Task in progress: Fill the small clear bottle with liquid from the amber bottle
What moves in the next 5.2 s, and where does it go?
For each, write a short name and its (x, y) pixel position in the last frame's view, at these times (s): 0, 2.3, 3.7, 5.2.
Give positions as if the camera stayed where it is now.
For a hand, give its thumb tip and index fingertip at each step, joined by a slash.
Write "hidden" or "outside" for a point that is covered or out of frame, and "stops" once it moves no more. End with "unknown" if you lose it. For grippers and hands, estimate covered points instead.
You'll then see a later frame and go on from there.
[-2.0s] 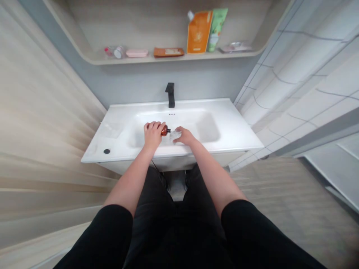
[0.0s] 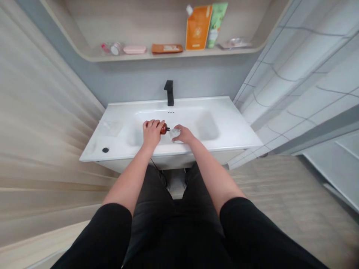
amber bottle: (160, 128) (161, 127) (189, 158) (100, 140)
small clear bottle: (174, 134) (237, 130) stops
left hand: (160, 130)/(166, 121) (165, 133)/(158, 122) (95, 148)/(91, 145) (109, 140)/(92, 130)
right hand: (173, 140)/(174, 129) (233, 131)/(244, 125) (180, 169)/(187, 147) (176, 163)/(178, 149)

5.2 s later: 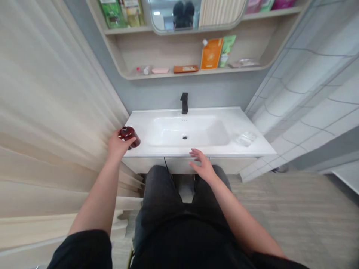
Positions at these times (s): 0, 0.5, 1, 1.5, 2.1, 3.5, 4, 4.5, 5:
small clear bottle: (247, 138) (247, 138) (247, 138) (247, 138) (222, 158) (207, 191) (205, 195) stops
white pump cap with tube: hidden hidden hidden (116, 157) (176, 156) (206, 184) (206, 191) stops
left hand: (135, 138)/(123, 130) (135, 140)/(121, 130) (123, 146)/(118, 145) (118, 158)/(113, 158) (179, 158)/(175, 149) (205, 183)/(209, 170) (203, 184)/(213, 173) (197, 182)/(212, 169) (197, 182)/(207, 167)
right hand: (189, 162)/(191, 150) (212, 160)/(214, 152) (246, 147)/(268, 140) (239, 141)/(256, 133) (215, 162)/(222, 149) (195, 196)/(202, 170) (194, 201)/(199, 172) stops

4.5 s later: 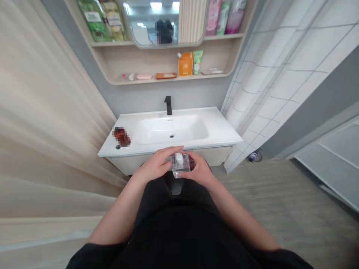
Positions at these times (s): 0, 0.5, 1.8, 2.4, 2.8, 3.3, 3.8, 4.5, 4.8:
small clear bottle: (181, 165) (181, 164) (182, 165) (196, 145) (219, 120) (217, 116) stops
small clear bottle: hidden hidden hidden hidden hidden hidden hidden (104, 105) (146, 131)
white pump cap with tube: (179, 158) (179, 155) (180, 157) (197, 140) (221, 115) (219, 111) stops
white pump cap with tube: hidden hidden hidden hidden hidden hidden hidden (92, 102) (136, 130)
left hand: (177, 160)/(187, 148) (177, 160)/(183, 147) (183, 163)/(181, 146) (165, 145)/(165, 137) (159, 141)/(156, 138) (159, 141)/(156, 139) (114, 114)/(113, 113) (100, 105)/(93, 100) (139, 131)/(139, 127)
right hand: (177, 175)/(180, 154) (176, 175)/(180, 154) (177, 175)/(181, 154) (191, 149)/(198, 139) (214, 121)/(224, 117) (212, 116)/(226, 112) (174, 137)/(174, 135) (177, 135)/(177, 134) (164, 153)/(167, 131)

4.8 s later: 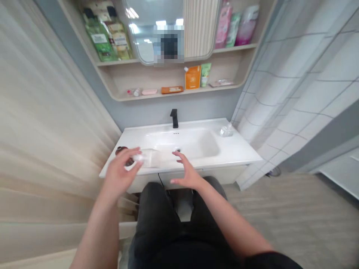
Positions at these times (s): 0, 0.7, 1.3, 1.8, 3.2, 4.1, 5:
small clear bottle: (150, 158) (189, 192) (184, 189) hidden (189, 182) (240, 150) (237, 152)
white pump cap with tube: (138, 158) (186, 182) (180, 183) (181, 183) (168, 178) (101, 168) hidden
left hand: (142, 159)/(141, 153) (189, 190)/(188, 178) (192, 192)/(185, 169) (186, 191)/(183, 168) (173, 182)/(169, 174) (105, 167)/(102, 166) (118, 161)/(104, 154)
right hand: (170, 180)/(174, 153) (187, 206)/(185, 179) (183, 205)/(183, 177) unknown

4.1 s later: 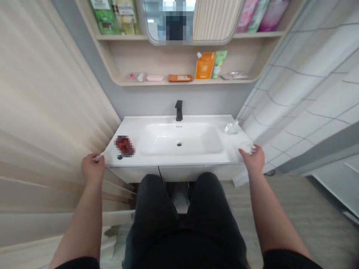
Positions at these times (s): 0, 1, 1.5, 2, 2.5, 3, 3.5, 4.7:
amber bottle: (125, 146) (125, 146) (127, 144) (156, 145) (169, 134) (168, 136) stops
small clear bottle: (246, 149) (242, 151) (242, 151) (212, 145) (185, 139) (183, 141) stops
white pump cap with tube: (99, 157) hidden hidden (111, 154) stops
left hand: (104, 156)/(100, 155) (118, 151)/(103, 143) (135, 145)/(121, 141) (161, 148)/(152, 138) (173, 140)/(167, 130) (170, 141)/(167, 130) (170, 140)/(171, 132) (167, 140)/(173, 132)

